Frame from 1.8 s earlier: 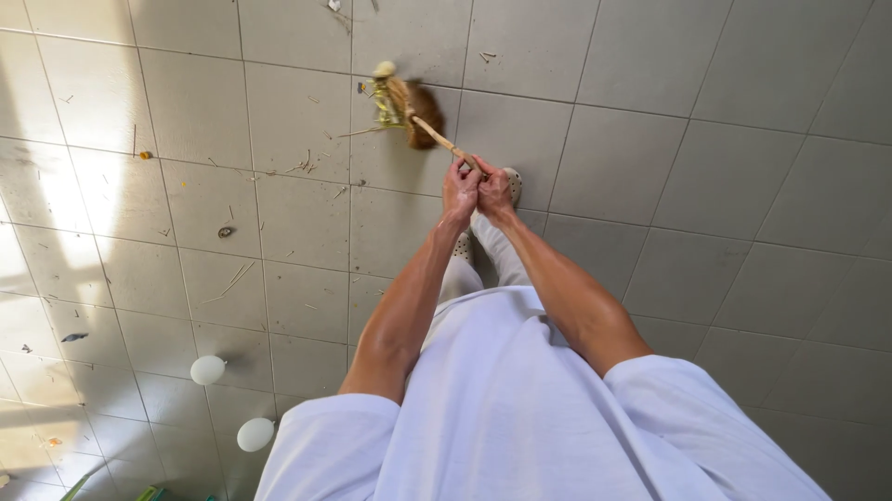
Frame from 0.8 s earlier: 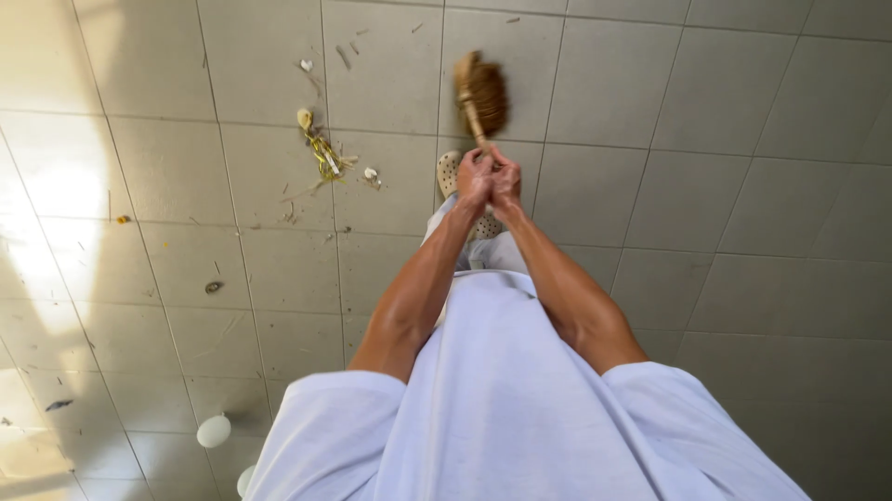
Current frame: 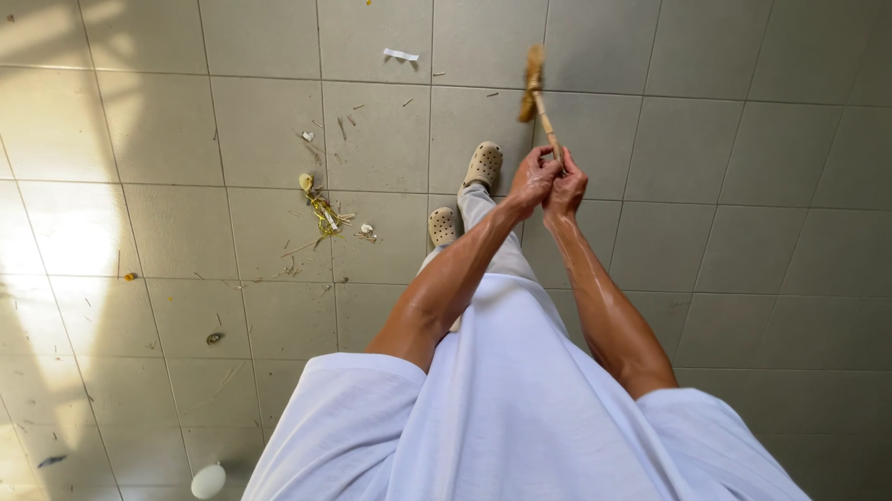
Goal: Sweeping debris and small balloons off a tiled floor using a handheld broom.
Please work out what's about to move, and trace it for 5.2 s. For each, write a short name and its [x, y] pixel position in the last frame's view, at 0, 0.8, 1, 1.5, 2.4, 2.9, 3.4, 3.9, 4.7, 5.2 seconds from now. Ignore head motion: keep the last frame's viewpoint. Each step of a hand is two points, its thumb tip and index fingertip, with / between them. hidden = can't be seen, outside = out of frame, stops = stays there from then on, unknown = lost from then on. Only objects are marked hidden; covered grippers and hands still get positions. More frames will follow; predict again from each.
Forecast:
straw broom with wooden handle: [538, 100] [412, 71] [465, 19] outside outside outside outside outside outside outside
crinkled white paper strip: [400, 54] outside [311, 42] stops
left hand: [561, 159]/[555, 148] [520, 93]/[501, 92] [584, 65]/[564, 62] [531, 2]/outside outside outside outside outside outside outside
right hand: [553, 155]/[557, 141] [516, 102]/[507, 86] [571, 67]/[568, 52] outside outside outside outside outside outside outside

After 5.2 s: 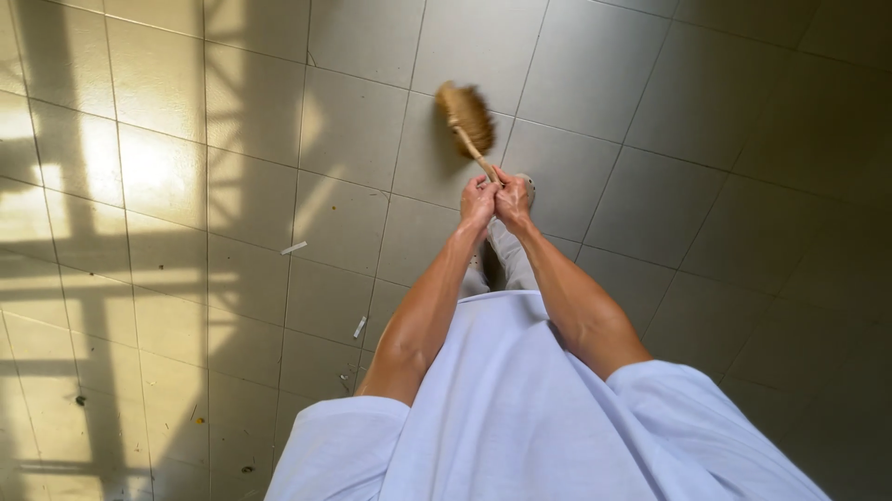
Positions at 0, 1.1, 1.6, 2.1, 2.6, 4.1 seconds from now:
straw broom with wooden handle: [461, 134] [502, 19] outside outside outside outside
left hand: [497, 185]/[487, 176] [531, 69]/[521, 69] outside outside outside outside
right hand: [491, 181]/[490, 163] [523, 66]/[515, 66] outside outside outside outside

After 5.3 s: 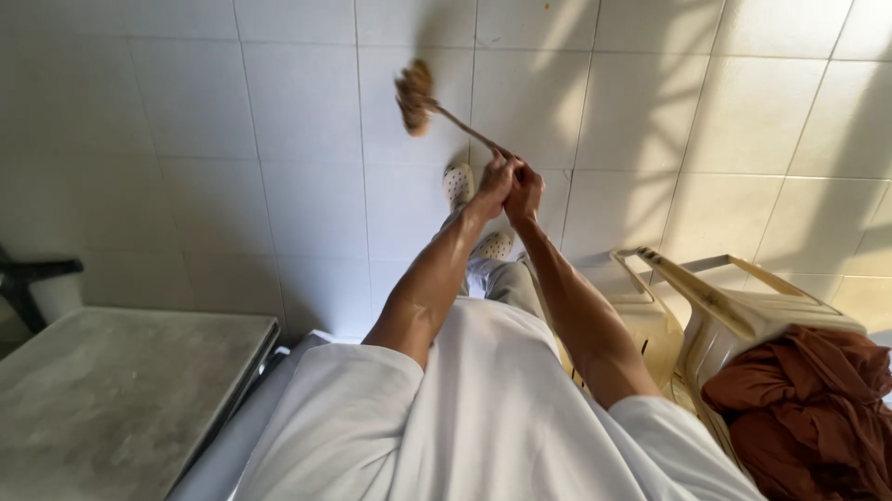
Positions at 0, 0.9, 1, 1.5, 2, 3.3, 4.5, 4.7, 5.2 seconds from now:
straw broom with wooden handle: [439, 110] outside outside outside outside outside outside outside outside
left hand: [517, 162]/[520, 163] [488, 61]/[483, 61] [495, 48]/[491, 53] outside outside outside outside outside outside
right hand: [505, 169]/[504, 164] [468, 60]/[468, 51] [481, 43]/[480, 37] outside outside outside outside outside outside

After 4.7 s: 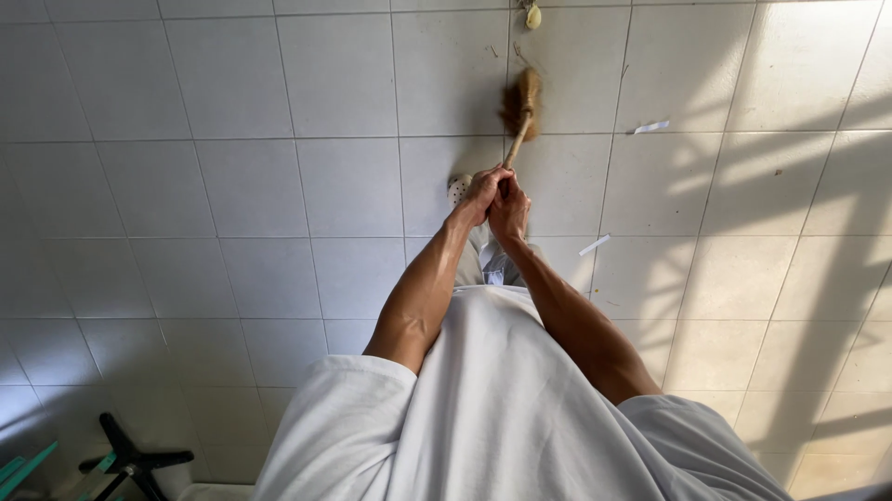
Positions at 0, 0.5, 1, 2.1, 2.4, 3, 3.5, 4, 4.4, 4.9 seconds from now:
straw broom with wooden handle: [525, 122] [409, 68] [527, 21] outside outside outside outside outside outside outside
gold tinsel party blower: [531, 13] [531, 13] [531, 13] outside outside stops
left hand: [507, 169]/[512, 174] [465, 123]/[469, 127] [529, 80]/[532, 90] outside outside outside outside outside outside outside
right hand: [495, 180]/[498, 176] [451, 136]/[453, 122] [516, 80]/[521, 79] outside outside outside outside outside outside outside

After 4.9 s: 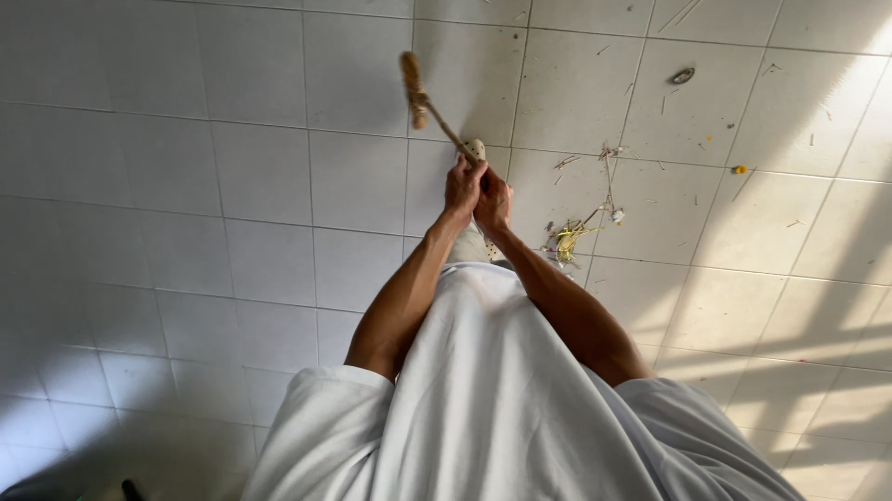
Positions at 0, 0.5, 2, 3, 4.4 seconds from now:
straw broom with wooden handle: [429, 109] [530, 78] outside outside outside
left hand: [484, 169]/[482, 163] [519, 124]/[523, 137] outside outside outside
right hand: [473, 184]/[475, 172] [504, 128]/[508, 122] outside outside outside

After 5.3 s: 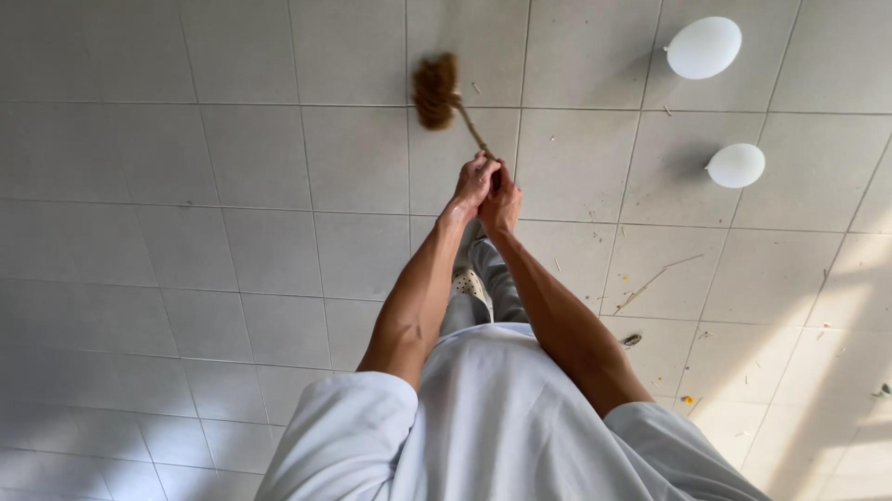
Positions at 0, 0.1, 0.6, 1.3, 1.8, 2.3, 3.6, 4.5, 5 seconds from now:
straw broom with wooden handle: [459, 107] [502, 105] [479, 30] outside outside outside outside outside outside
left hand: [495, 158]/[497, 160] [514, 160]/[517, 166] [486, 111]/[492, 107] outside outside outside outside outside outside
right hand: [482, 173]/[493, 154] [501, 170]/[512, 154] [474, 132]/[483, 105] outside outside outside outside outside outside

